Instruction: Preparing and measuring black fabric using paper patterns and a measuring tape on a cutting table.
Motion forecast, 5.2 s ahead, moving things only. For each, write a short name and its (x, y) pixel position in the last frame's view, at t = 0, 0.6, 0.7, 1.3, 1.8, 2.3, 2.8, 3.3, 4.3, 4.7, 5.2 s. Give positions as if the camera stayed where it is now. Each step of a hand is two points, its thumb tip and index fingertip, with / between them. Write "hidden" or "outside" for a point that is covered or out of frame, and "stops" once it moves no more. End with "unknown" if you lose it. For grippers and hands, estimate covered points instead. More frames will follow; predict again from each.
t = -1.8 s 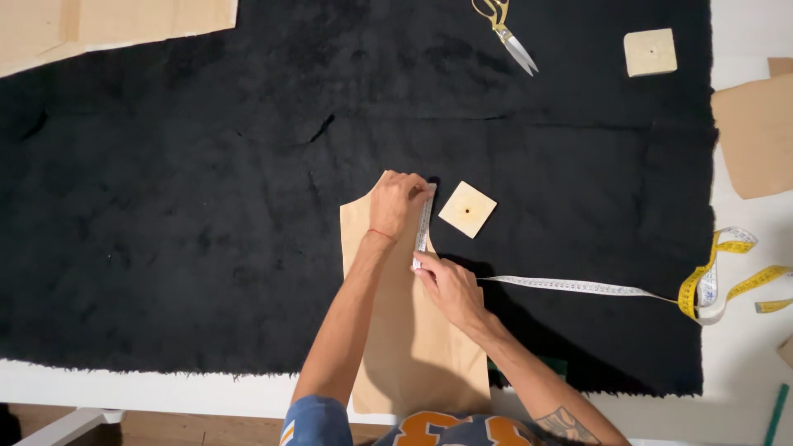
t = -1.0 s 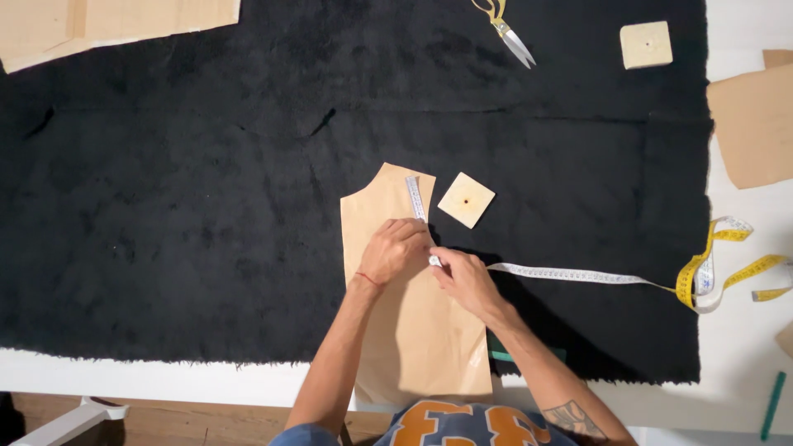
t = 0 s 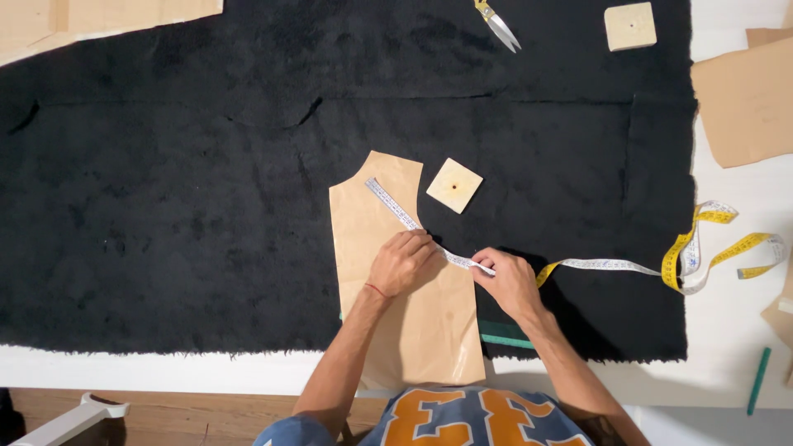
yellow and white measuring tape: (619, 265) (629, 268) (639, 269) (663, 269) (691, 258) (687, 291) (707, 292) (676, 305) (651, 354) outside (32, 428)
brown paper bodice pattern: (406, 295) (406, 295) (406, 295) (414, 285) (446, 322) outside outside outside outside hidden hidden
left hand: (436, 256)/(434, 247) (418, 254)/(417, 232) (386, 248)/(370, 228) (364, 295)/(330, 262) (374, 310)/(374, 302) (741, 209)/(744, 225) outside (786, 306)/outside (678, 423)/(700, 324) outside outside
right hand: (473, 269)/(478, 261) (495, 272)/(493, 267) (531, 266)/(526, 259) (669, 266)/(675, 267) (701, 265)/(709, 262) (686, 314)/(700, 314) (639, 327)/(656, 322) (610, 329)/(627, 329) (640, 335)/(657, 325) outside (61, 379)/(75, 371)

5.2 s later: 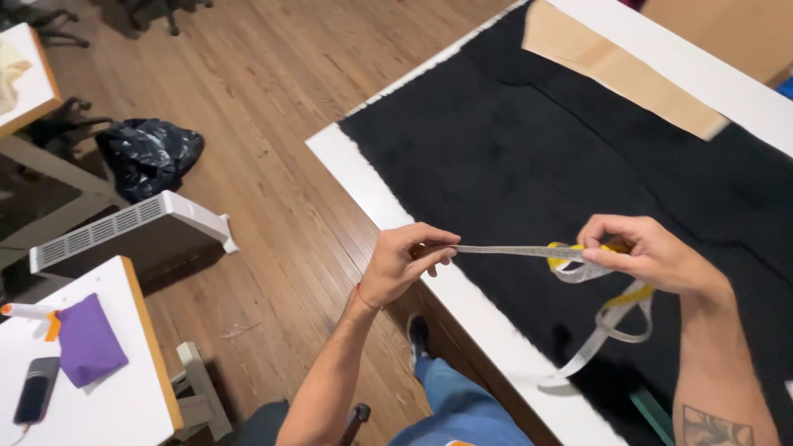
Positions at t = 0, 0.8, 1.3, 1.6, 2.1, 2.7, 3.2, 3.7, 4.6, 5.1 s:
yellow and white measuring tape: (589, 273) (453, 71) (404, 34) (420, 42) (486, 42) (520, 48) (527, 70) (528, 81) (530, 82) (534, 71)
left hand: (450, 249)/(459, 239) (347, 45)/(356, 39) outside outside outside (542, 4)/(545, 7) (525, 16)/(524, 20) (526, 18)/(534, 29) (513, 14)/(532, 16) (518, 8)/(536, 7)
right hand: (585, 257)/(590, 260) (369, 104)/(371, 106) (369, 50)/(367, 53) (417, 32)/(418, 35) (512, 6)/(515, 12) (534, 21)/(535, 28) (532, 32)/(534, 43) (530, 53)/(531, 57) stops

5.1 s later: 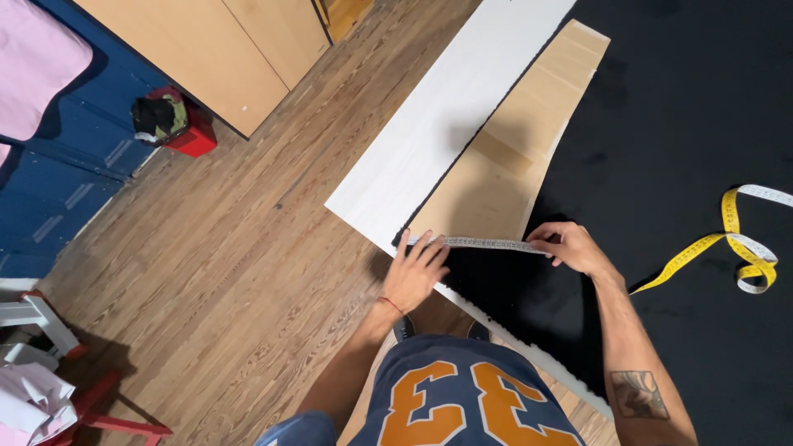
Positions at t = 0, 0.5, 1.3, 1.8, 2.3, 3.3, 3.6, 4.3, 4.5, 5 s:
left hand: (445, 273)/(443, 247) (402, 241)/(398, 237) (398, 235)/(398, 234) (399, 234)/(399, 233) (399, 233)/(400, 229) (422, 244)/(427, 241) (433, 253)/(449, 241) (471, 257)/(494, 239) stops
right hand: (534, 244)/(529, 241) (534, 246)/(530, 243) (518, 265)/(511, 253) (438, 255)/(436, 253) (437, 251)/(439, 246) (462, 248)/(462, 240) (469, 241)/(477, 232) (528, 241)/(528, 237) (528, 245)/(530, 241) (529, 247)/(534, 244)

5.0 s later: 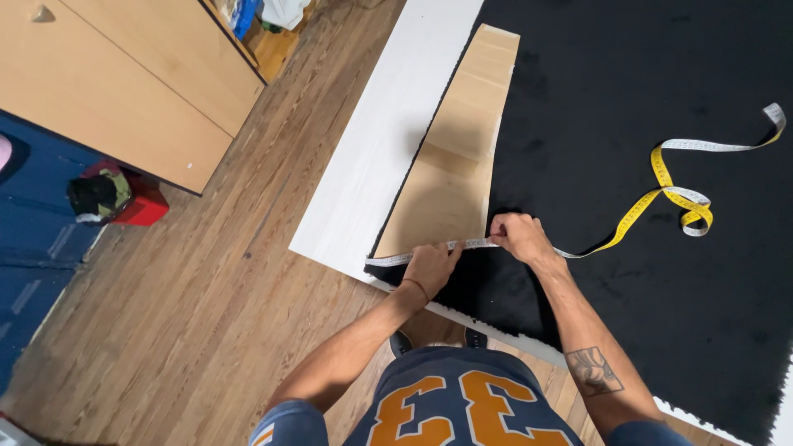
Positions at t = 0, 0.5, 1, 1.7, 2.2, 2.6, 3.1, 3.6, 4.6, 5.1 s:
yellow and white measuring tape: (654, 193) (660, 185) (670, 197) stops
large black fabric: (632, 118) (632, 118) (632, 118) (632, 118) (632, 118) (632, 118) (632, 118) (632, 118) (632, 118) (650, 43)
left hand: (446, 261)/(460, 239) (431, 262)/(435, 227) (397, 240)/(393, 214) (303, 200)/(307, 189) (237, 145)/(243, 142) (260, 114)/(264, 117) outside outside outside outside
right hand: (492, 239)/(496, 235) (585, 227)/(583, 222) (662, 252)/(685, 240) (505, 204)/(516, 195) (370, 99)/(377, 97) (329, 105)/(337, 105) (398, 260)/(401, 273) (418, 275)/(413, 290) (398, 286)/(395, 291) (414, 288)/(407, 302)

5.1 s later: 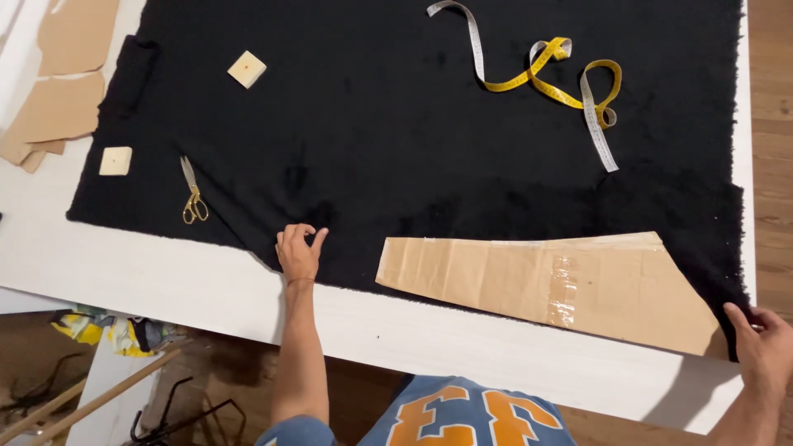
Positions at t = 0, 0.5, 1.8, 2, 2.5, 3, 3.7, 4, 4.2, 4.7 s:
long taped paper sleeve pattern: (548, 282) (548, 282) (548, 282) (529, 358) (567, 324) (562, 287) (563, 293) (571, 291) stops
left hand: (324, 231)/(311, 232) (290, 248)/(284, 253) (390, 279)/(383, 270) (407, 338)/(403, 315) (411, 305)/(408, 287) (389, 281)/(379, 258) (379, 290)/(379, 269) (279, 252)/(271, 243) (245, 252)/(235, 247) (207, 218)/(192, 213)
right hand: (727, 307)/(741, 312) (754, 333)/(753, 337) (701, 358)/(708, 355) (669, 398)/(687, 391) (736, 366)/(740, 349) (711, 333)/(755, 322) (710, 349)/(763, 340) (732, 340)/(752, 330) (653, 257)/(660, 253) (378, 217)/(380, 205)

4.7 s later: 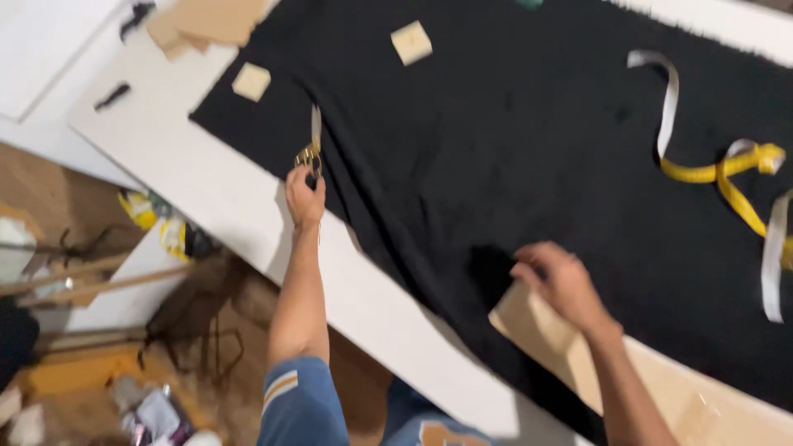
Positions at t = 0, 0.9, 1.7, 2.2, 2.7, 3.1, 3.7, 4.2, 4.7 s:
large black fabric: (508, 161) (508, 161) (508, 161) (536, 175) (518, 177) (514, 175) (503, 173) stops
gold-handled scissors: (312, 146) (423, 163) (496, 128) stops
square wooden pattern weight: (252, 82) (247, 75) (326, 51) (419, 70) stops
left hand: (320, 173)/(310, 163) (255, 78)/(237, 57) (327, 51)/(310, 21) (382, 80)/(377, 58) (243, 119)/(235, 114) (217, 165)/(208, 149) (272, 234)/(272, 224) (413, 267)/(415, 246) (440, 254)/(439, 225)
right hand: (519, 260)/(524, 248) (436, 86)/(434, 92) (412, 148)/(418, 145) (353, 214)/(368, 196) (331, 249)/(336, 247) (342, 278)/(350, 267) (414, 342)/(415, 327) outside outside

